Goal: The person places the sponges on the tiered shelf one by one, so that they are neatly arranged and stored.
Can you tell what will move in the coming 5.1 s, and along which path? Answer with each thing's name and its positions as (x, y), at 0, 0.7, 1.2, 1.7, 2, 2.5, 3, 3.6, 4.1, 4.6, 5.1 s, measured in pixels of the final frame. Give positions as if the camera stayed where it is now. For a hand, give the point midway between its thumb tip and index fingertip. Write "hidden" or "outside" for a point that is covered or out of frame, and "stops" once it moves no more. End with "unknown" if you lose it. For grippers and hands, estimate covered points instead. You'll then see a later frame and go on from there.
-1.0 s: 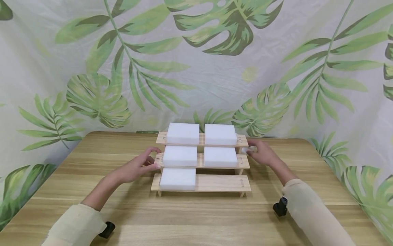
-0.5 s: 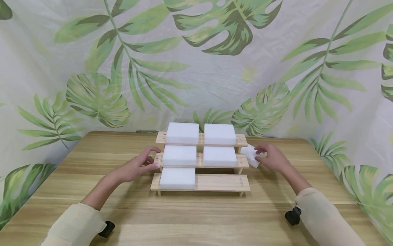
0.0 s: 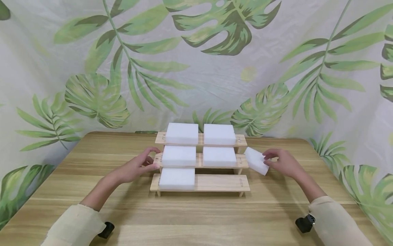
white rectangular sponge: (256, 161) (257, 160) (262, 155) (267, 152) (269, 151) (272, 150) (265, 154) (252, 162) (241, 169) (234, 175) (226, 179)
right hand: (255, 158) (255, 164) (261, 157) (267, 154) (271, 154) (274, 152) (268, 156) (256, 164) (246, 170) (239, 175) (231, 180)

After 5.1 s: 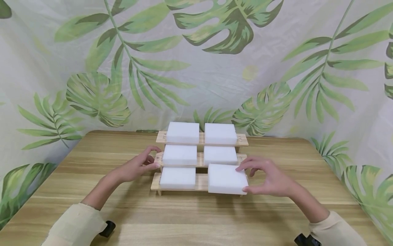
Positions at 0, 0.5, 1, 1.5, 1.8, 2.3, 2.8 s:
white rectangular sponge: (227, 179) (222, 182) (220, 184) (221, 184) (221, 184) (221, 181) (221, 179)
right hand: (232, 180) (227, 183) (225, 184) (225, 185) (225, 185) (225, 184) (224, 180)

